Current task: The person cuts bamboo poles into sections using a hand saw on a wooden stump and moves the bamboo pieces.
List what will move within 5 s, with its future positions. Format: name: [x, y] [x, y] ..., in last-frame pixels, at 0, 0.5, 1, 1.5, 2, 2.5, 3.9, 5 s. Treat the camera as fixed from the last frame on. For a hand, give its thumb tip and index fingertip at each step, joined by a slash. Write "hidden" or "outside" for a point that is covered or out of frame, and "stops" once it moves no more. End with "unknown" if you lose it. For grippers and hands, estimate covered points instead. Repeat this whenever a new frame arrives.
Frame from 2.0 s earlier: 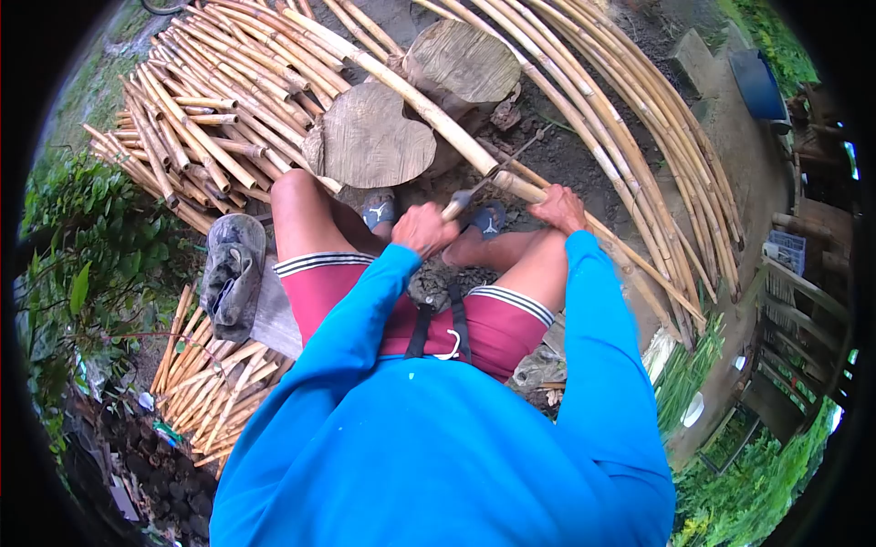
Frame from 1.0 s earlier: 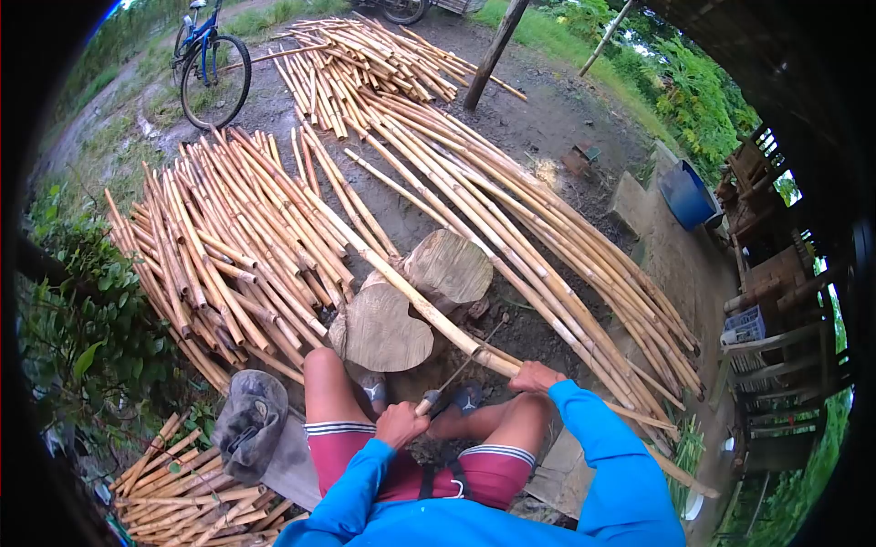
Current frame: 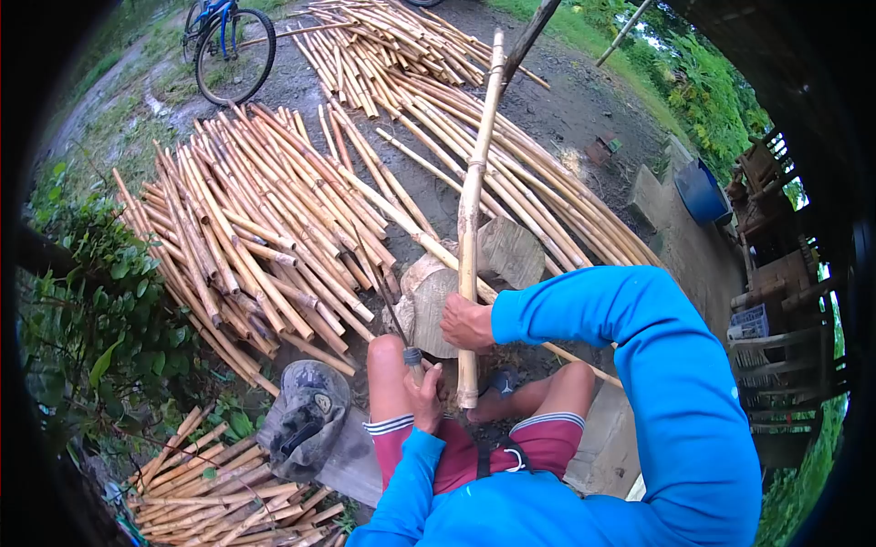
hand saw: [394, 317] [382, 317] [382, 316] [382, 310] [405, 316] [446, 282] [215, 262] [387, 279]
cut bamboo section: [474, 191] [410, 247] [443, 253] [421, 238] [416, 232] [416, 265] [222, 238] hidden
pale cut bamboo section: [400, 219] [400, 219] [400, 219] [395, 214] [363, 211] [351, 220] [189, 221] hidden
left hand: [437, 366]/[433, 374] [427, 363]/[423, 369] [424, 360]/[422, 365] [423, 356]/[419, 364] [428, 357]/[426, 363] [459, 328]/[466, 340] [235, 271]/[246, 272] [411, 340]/[412, 336]
right hand: [467, 338]/[462, 330] [457, 305]/[454, 303] [516, 305]/[497, 291] [506, 316]/[528, 310] [517, 320]/[524, 328] [560, 434]/[577, 408] [332, 375]/[340, 352] [572, 359]/[557, 356]

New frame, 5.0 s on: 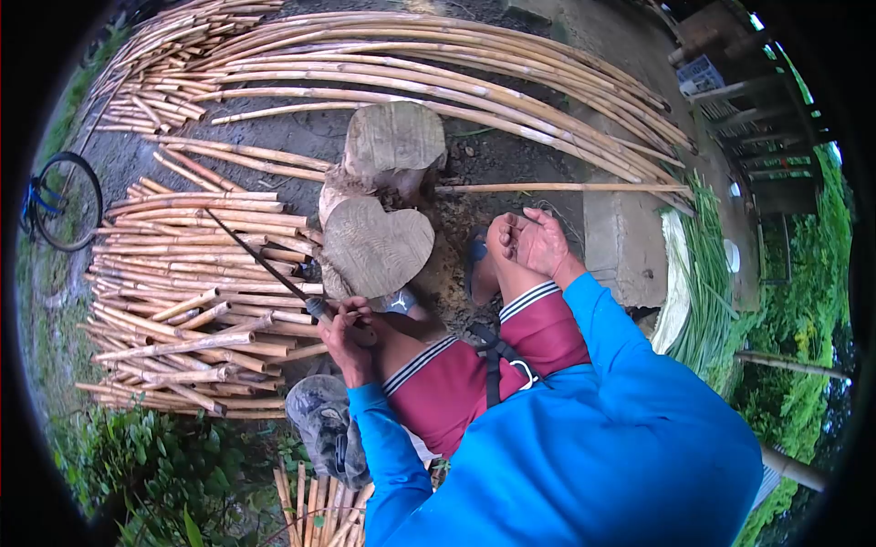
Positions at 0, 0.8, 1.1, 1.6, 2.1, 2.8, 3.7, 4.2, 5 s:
hand saw: [281, 278] [276, 279] [279, 273] [266, 260] [279, 263] [278, 261] [290, 255] [302, 247] [274, 262]
long thick bamboo pole: [445, 109] [445, 109] [445, 109] [438, 115] [427, 135] [441, 114] [454, 197] [437, 213] [437, 208]
left hand: [345, 313]/[345, 305] [338, 306]/[334, 298] [337, 298]/[331, 291] [333, 288]/[330, 290] [337, 282]/[334, 283] [339, 283]/[342, 285] [361, 287]/[357, 287] [360, 281]/[358, 284] [336, 298]/[332, 304]
right hand: [527, 210]/[509, 218] [558, 183]/[540, 185] [513, 161]/[501, 172] [512, 137]/[516, 121] [514, 156]/[517, 157] [603, 190]/[601, 181] [551, 204]/[550, 196] [492, 215]/[486, 206] [546, 249]/[545, 235]

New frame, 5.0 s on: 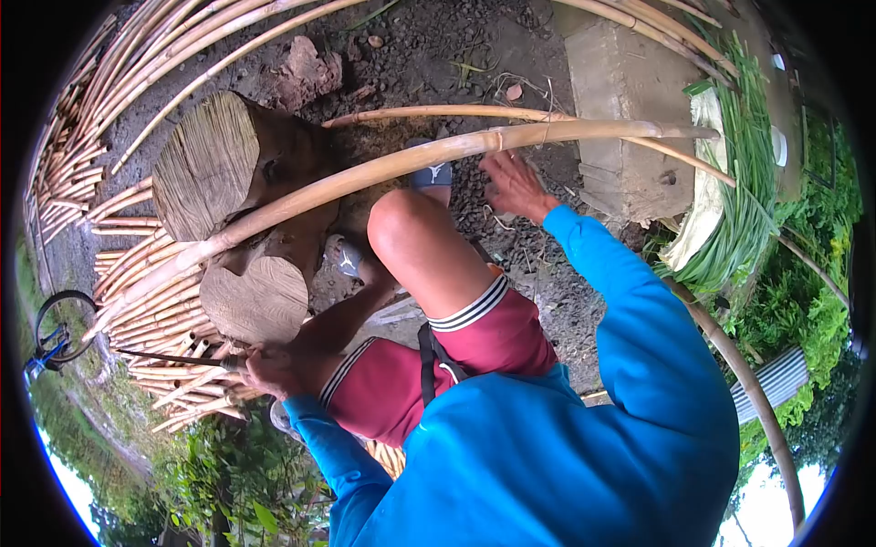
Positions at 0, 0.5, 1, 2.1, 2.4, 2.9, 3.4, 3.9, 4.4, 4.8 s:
hand saw: [194, 361] [193, 354] [195, 356] [200, 365] [197, 366] [204, 370] [204, 371] [245, 354] [319, 257] [313, 248]
long thick bamboo pole: [328, 189] [328, 189] [328, 189] [328, 189] [375, 160] [310, 187] [272, 198] [310, 183] [315, 179] [309, 174]
thin bamboo measuring stick: [541, 116] [536, 140] [554, 202] [554, 113] [538, 114] [491, 125] [458, 129] [520, 119] [518, 119] [499, 126]
left hand: [256, 350]/[258, 349] [253, 350]/[254, 349] [252, 350]/[252, 350] [262, 360]/[269, 354] [264, 361]/[268, 356] [265, 372]/[268, 366] [265, 380]/[269, 375] [297, 369]/[294, 366] [352, 304]/[357, 310] [344, 295]/[355, 298]
right hand: [492, 187]/[486, 166] [504, 147]/[511, 139] [577, 246]/[594, 250] [553, 137]/[594, 134] [531, 137]/[562, 126] [521, 129]/[540, 116] [532, 146]/[539, 123] [593, 142]/[593, 121] [590, 137]/[591, 117] [592, 144]/[591, 124]

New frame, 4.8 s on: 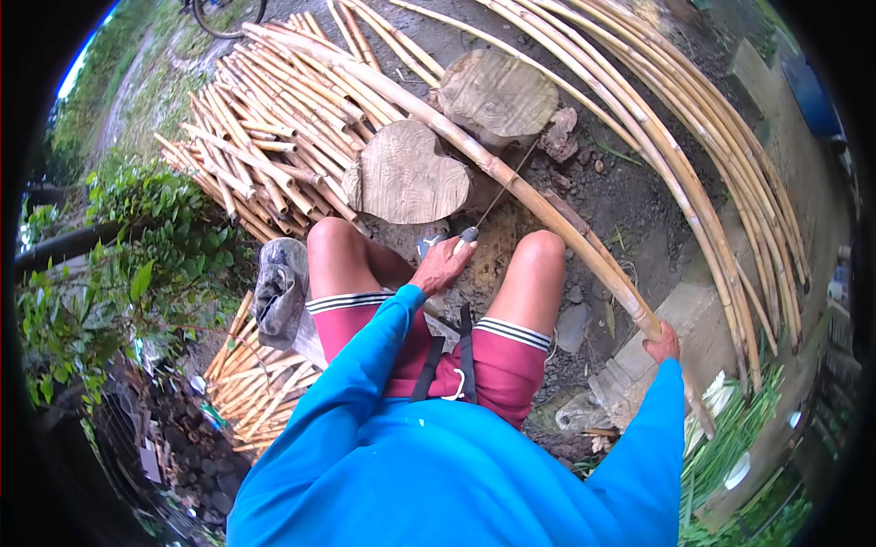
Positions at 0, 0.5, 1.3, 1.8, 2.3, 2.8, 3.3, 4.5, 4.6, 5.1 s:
hand saw: [493, 205] [494, 202] [511, 221] [515, 222] [501, 238] [540, 196] [537, 194] [511, 222] [512, 218] [504, 226]
long thick bamboo pole: [506, 176] [497, 167] [515, 182] [514, 188] [510, 184] [510, 183] [527, 201] [508, 180] stops
thin bamboo measuring stick: [623, 278] [645, 293] stops
left hand: [473, 245]/[463, 258] [470, 243]/[459, 253] [479, 258]/[466, 265] [488, 265]/[477, 273] [474, 281]/[460, 290] [515, 232]/[498, 250] [510, 236]/[496, 247] [481, 277]/[470, 279] [482, 274]/[469, 277] [474, 276]/[462, 278]
right hand: [647, 342]/[657, 330] [623, 322]/[639, 306] [540, 202]/[550, 218] [543, 200]/[551, 219] [542, 202]/[550, 220] [551, 239]/[566, 233] stops

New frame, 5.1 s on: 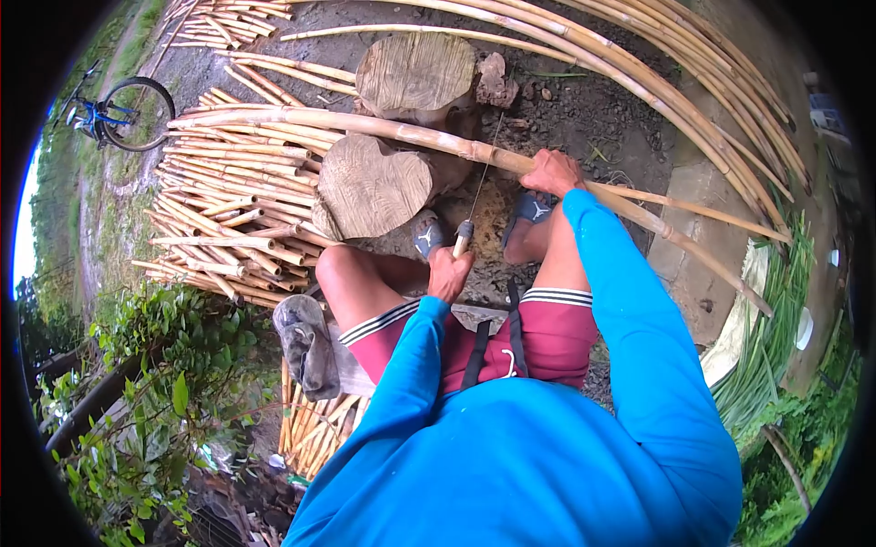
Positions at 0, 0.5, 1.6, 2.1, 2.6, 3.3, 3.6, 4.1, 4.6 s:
hand saw: [479, 191] [481, 181] [469, 207] [495, 143] [481, 181] [477, 190] [487, 167] [474, 199] [490, 162]
left hand: [473, 251]/[464, 257] [471, 246]/[461, 250] [449, 262]/[445, 259] [485, 201]/[479, 214] [471, 243]/[461, 249] [467, 254]/[462, 253] [474, 237]/[467, 241] [470, 243]/[463, 247] [480, 219]/[471, 218]

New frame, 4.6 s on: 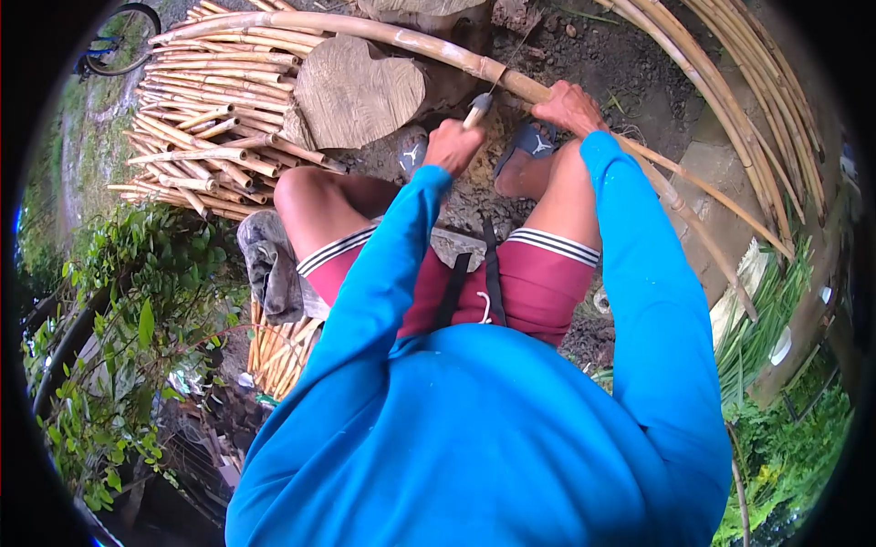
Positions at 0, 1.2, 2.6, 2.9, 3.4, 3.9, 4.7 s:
hand saw: [497, 82] [467, 135] [446, 169] [349, 180] [333, 168] [341, 169] [455, 90]
left hand: [475, 142]/[465, 139] [434, 214]/[433, 201] [416, 260]/[405, 266] [374, 266]/[367, 277] [367, 255]/[361, 263] [361, 261]/[360, 273] [442, 171]/[431, 167]
right hand: [542, 111]/[552, 106] [546, 112]/[556, 105] [551, 118]/[563, 117] [538, 118]/[551, 128] [550, 102]/[569, 93] [543, 110]/[561, 112] [535, 105]/[557, 98]

